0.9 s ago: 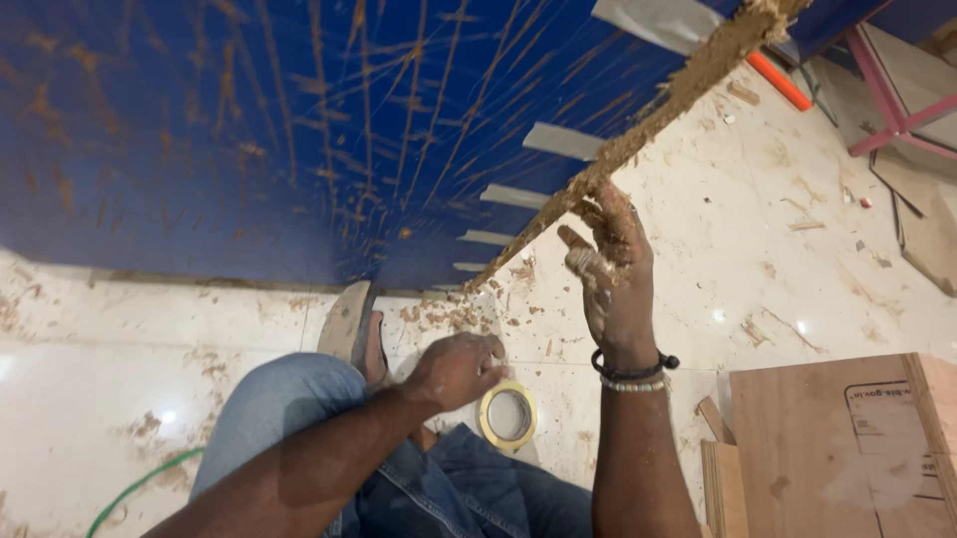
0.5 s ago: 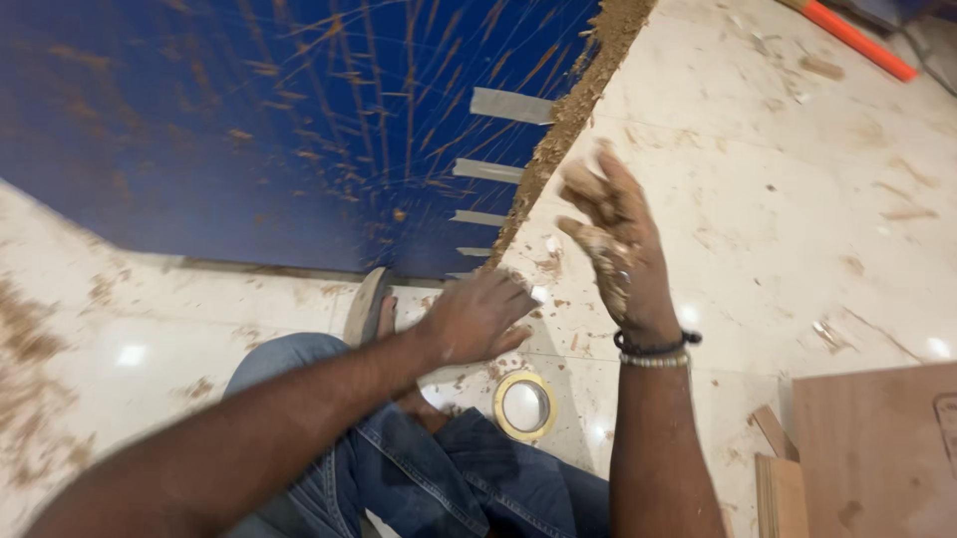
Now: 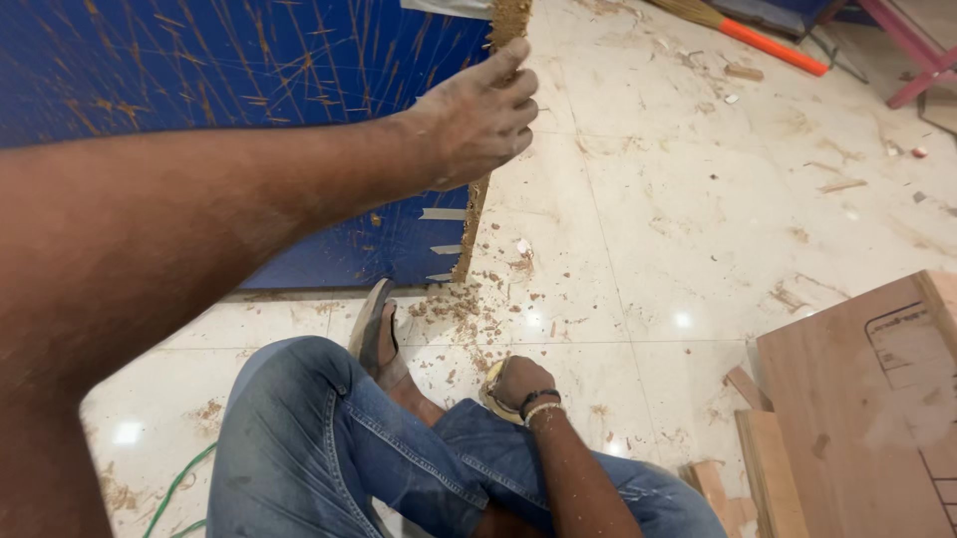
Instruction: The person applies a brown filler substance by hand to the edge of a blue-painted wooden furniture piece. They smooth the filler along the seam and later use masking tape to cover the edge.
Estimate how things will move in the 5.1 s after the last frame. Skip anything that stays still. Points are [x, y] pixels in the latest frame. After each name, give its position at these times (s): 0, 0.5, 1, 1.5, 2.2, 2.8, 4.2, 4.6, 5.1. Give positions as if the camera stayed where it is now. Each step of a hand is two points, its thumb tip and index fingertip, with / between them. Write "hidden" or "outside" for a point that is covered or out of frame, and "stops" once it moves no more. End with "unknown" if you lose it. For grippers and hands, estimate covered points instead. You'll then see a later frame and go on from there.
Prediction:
roll of cream masking tape: [505, 392] [511, 348] [553, 267] [512, 291] [456, 291] [452, 313] [425, 191] [402, 201] [397, 222]
left hand: [485, 144]/[501, 118] [435, 163]/[508, 141] [450, 189]/[480, 146] [493, 333]/[501, 295] [482, 323]/[478, 282] [456, 318]/[448, 311] [515, 113]/[522, 93] [505, 131]/[521, 110] [478, 154]/[506, 132]
right hand: [496, 387]/[511, 384] [497, 352]/[507, 358] [558, 283]/[544, 251] [581, 280]/[545, 276] [492, 333]/[488, 318] [468, 353]/[474, 315] [476, 191]/[450, 175] [469, 199]/[439, 180] [452, 206]/[433, 190]

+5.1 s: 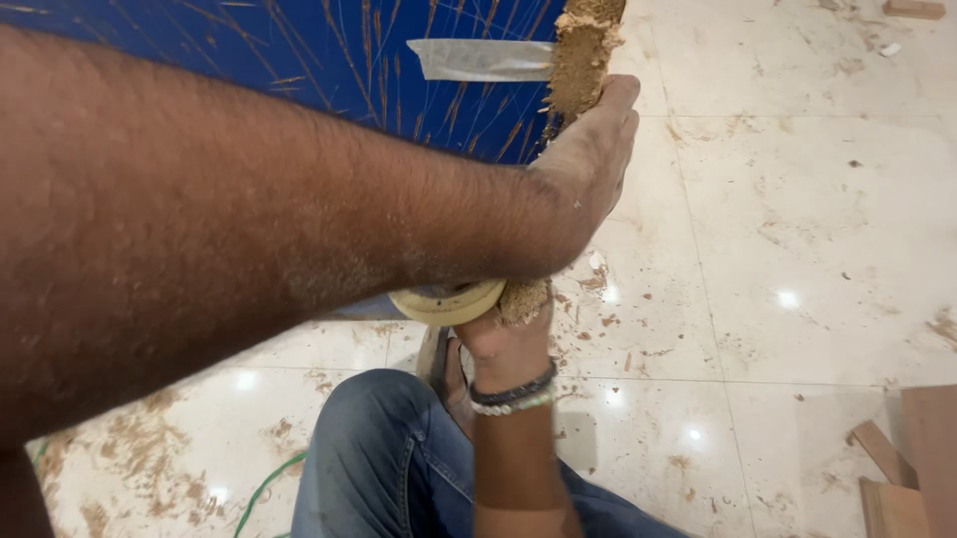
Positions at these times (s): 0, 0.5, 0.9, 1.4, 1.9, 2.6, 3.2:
roll of cream masking tape: [446, 294] [475, 305] [631, 379] [378, 367] [221, 297] [613, 342] [625, 339]
left hand: [546, 187]/[581, 157] [495, 185]/[553, 151] [472, 190]/[591, 163] [305, 518]/[264, 492] [286, 473]/[251, 453] [424, 306]/[408, 272] [619, 331]/[606, 323]
right hand: [514, 245]/[494, 222] [520, 284]/[521, 268] [692, 365]/[669, 337] [377, 416]/[378, 299] [242, 331]/[217, 252] [619, 389]/[602, 279] [628, 379]/[622, 295]

